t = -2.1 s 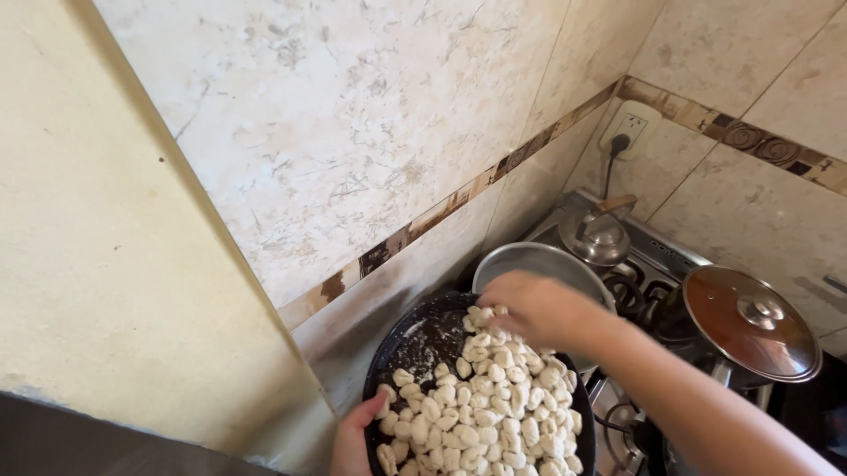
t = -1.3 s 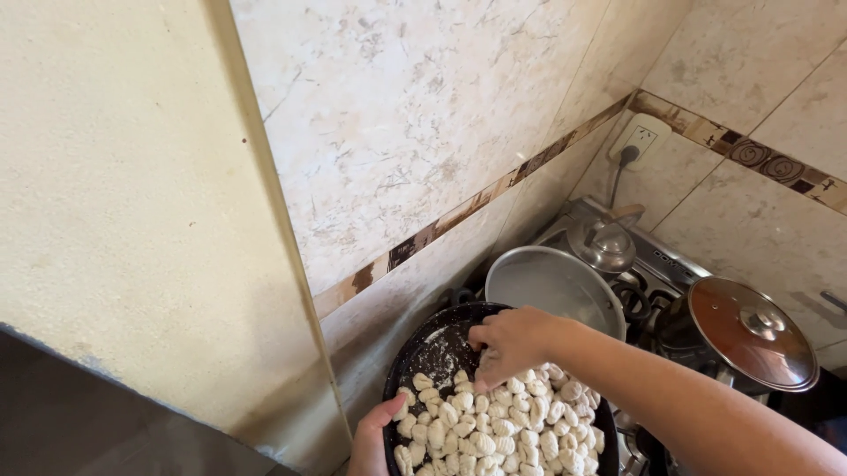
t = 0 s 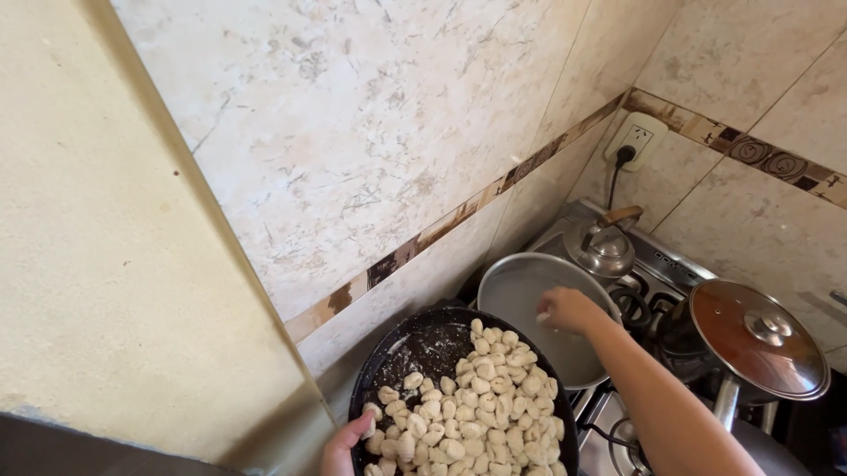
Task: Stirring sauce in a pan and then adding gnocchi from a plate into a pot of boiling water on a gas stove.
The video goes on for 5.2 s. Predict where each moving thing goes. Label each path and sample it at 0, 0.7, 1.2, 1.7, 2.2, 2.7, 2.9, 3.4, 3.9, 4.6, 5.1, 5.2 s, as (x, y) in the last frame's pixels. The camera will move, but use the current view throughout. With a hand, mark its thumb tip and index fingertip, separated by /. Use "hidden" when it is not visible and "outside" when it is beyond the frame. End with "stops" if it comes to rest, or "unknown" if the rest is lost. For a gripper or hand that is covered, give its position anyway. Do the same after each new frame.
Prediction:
round black tray: (463, 416) (467, 424) (468, 426) (479, 425) (490, 427) (484, 411) (483, 407) (466, 405) (455, 421) (437, 444) (432, 459) (436, 461)
handful of gnocchi: hidden hidden hidden hidden (498, 427) (499, 348) (502, 320) hidden hidden hidden hidden hidden
left hand: (372, 411)/(391, 407) (379, 412)/(407, 409) (377, 414)/(416, 418) (386, 411)/(430, 413) (397, 410)/(431, 412) (396, 401)/(421, 400) (394, 396)/(418, 395) (377, 403)/(396, 400) unknown
right hand: (541, 318)/(540, 312) (446, 368)/(455, 356) (443, 427)/(457, 389) (483, 475)/(469, 411) (521, 447)/(492, 428) (500, 364)/(488, 355) (502, 334)/(494, 323) (559, 331)/(553, 319) (595, 329)/(580, 326) (480, 385)/(504, 371) (495, 409)/(511, 391) (540, 440)/(546, 418)

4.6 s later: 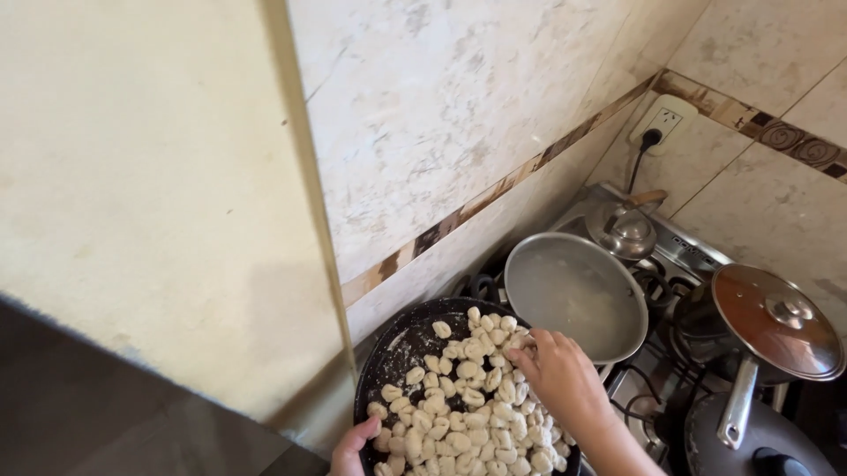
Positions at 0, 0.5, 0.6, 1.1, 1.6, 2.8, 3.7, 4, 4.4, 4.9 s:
round black tray: (468, 406) (466, 418) (471, 419) (473, 412) (478, 403) (477, 393) (488, 403) (492, 407) (487, 400) (478, 387)
handful of gnocchi: hidden hidden hidden hidden (532, 377) (539, 342) hidden hidden hidden hidden
left hand: (379, 417)/(395, 410) (372, 429)/(401, 418) (376, 428)/(411, 414) (392, 430)/(396, 408) (400, 426)/(399, 409) (401, 426)/(428, 425) unknown
right hand: (509, 353)/(530, 341) (527, 373)/(540, 359) (570, 403)/(573, 384) (522, 382)/(555, 402) (507, 366)/(543, 394) (526, 341)/(546, 316) (571, 304)/(570, 287) (470, 316)/(471, 299) (453, 330)/(481, 315) (483, 355)/(501, 345)

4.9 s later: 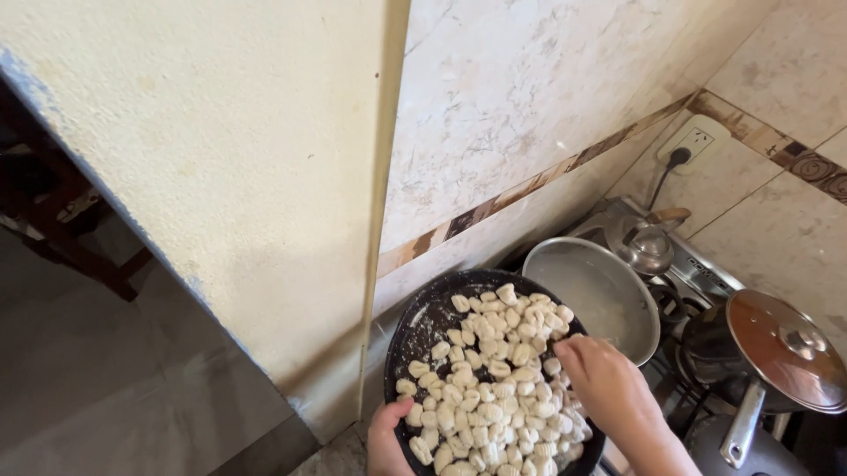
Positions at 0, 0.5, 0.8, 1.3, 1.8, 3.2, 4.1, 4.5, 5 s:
round black tray: (495, 379) (506, 378) (512, 378) (484, 405) (462, 426) (461, 457) (523, 452) (506, 457) (499, 451)
handful of gnocchi: hidden (543, 379) (544, 374) (589, 293) hidden hidden hidden hidden hidden
left hand: (410, 397)/(418, 391) (430, 384)/(450, 378) (442, 383)/(459, 376) unknown
right hand: (502, 349)/(519, 342) (516, 388)/(545, 392) (538, 402)/(531, 370) (572, 299)/(573, 279) (586, 269)/(582, 252) (533, 379)/(540, 354) (539, 369)/(535, 366) (516, 368)/(527, 374) (503, 411)/(541, 409)

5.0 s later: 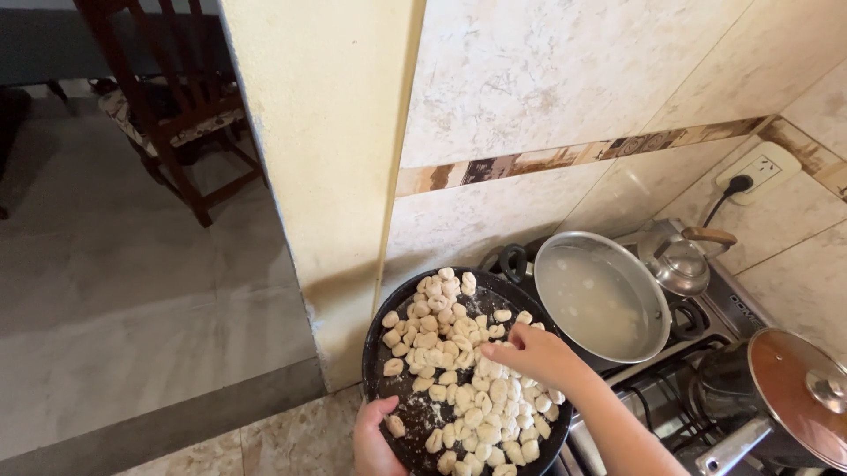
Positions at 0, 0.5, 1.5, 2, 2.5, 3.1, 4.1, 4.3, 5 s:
round black tray: (467, 376) (473, 376) (474, 375) (463, 386) (451, 397) (504, 429) (505, 422) (504, 419) (499, 406)
handful of gnocchi: hidden (492, 372) (558, 318) (556, 294) hidden hidden hidden hidden hidden
handful of gnocchi: hidden hidden hidden hidden hidden (517, 339) (552, 356) (603, 326) hidden
right hand: (481, 347)/(518, 357) (478, 405)/(483, 355) (546, 312)/(538, 293) (546, 293)/(551, 273) (657, 309)/(651, 311) (512, 341)/(521, 324) (535, 349)/(531, 327) (587, 323)/(587, 303) (605, 360)/(606, 341)

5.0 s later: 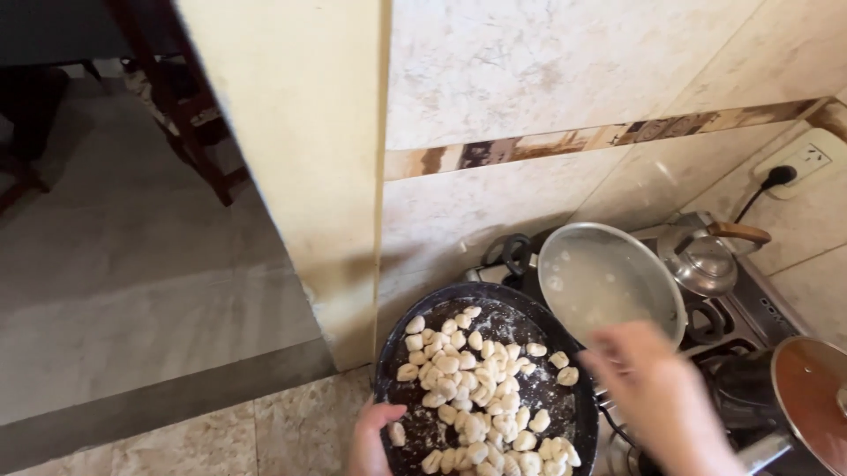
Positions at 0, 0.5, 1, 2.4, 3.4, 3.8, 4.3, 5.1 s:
round black tray: (484, 390) (475, 409) (462, 404) (478, 351) (466, 335) (467, 334) (492, 367) (484, 353)
handful of gnocchi: hidden (443, 365) (428, 366) (536, 294) hidden hidden hidden hidden
handful of gnocchi: hidden hidden hidden hidden hidden hidden (461, 295) (525, 305)
left hand: (397, 391)/(403, 376) (396, 413)/(407, 378) (386, 405)/(394, 375) (391, 350)/(395, 343) (380, 349)/(383, 337) (383, 324)/(404, 319) (409, 349)/(430, 325) (401, 343)/(411, 341)
right hand: (600, 350)/(604, 331) (432, 378)/(453, 371) (426, 393)/(429, 347) (521, 281)/(520, 274) (643, 263)/(636, 258) (633, 330)/(622, 321) (442, 295)/(467, 275) (514, 302)/(501, 293)

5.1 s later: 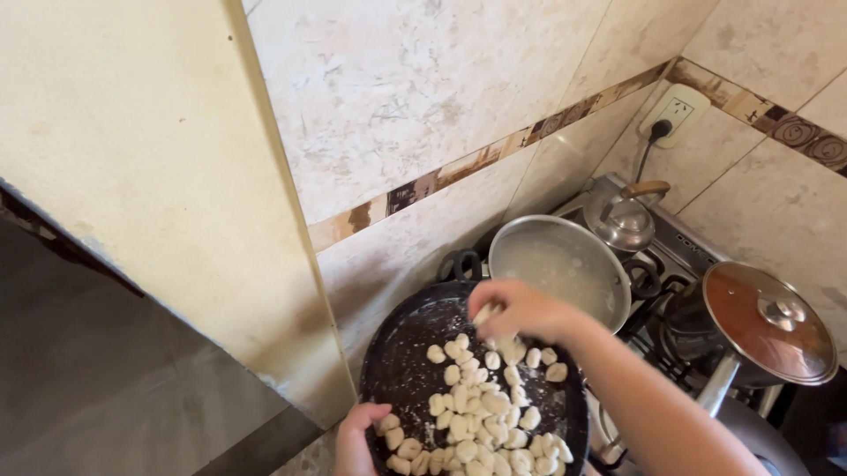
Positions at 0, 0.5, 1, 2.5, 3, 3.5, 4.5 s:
round black tray: (474, 391) (456, 385) (492, 388) hidden (443, 383) (447, 389) (495, 396)
handful of gnocchi: hidden hidden (467, 349) (526, 267) (572, 269) hidden hidden
left hand: (390, 413)/(398, 404) (373, 410)/(361, 433) (404, 398)/(422, 392) unknown
right hand: (487, 332)/(471, 326) (535, 272)/(523, 256) (452, 369)/(449, 339) (528, 274)/(516, 260) (583, 263)/(577, 262) (606, 306)/(592, 295) (622, 396)/(609, 379)

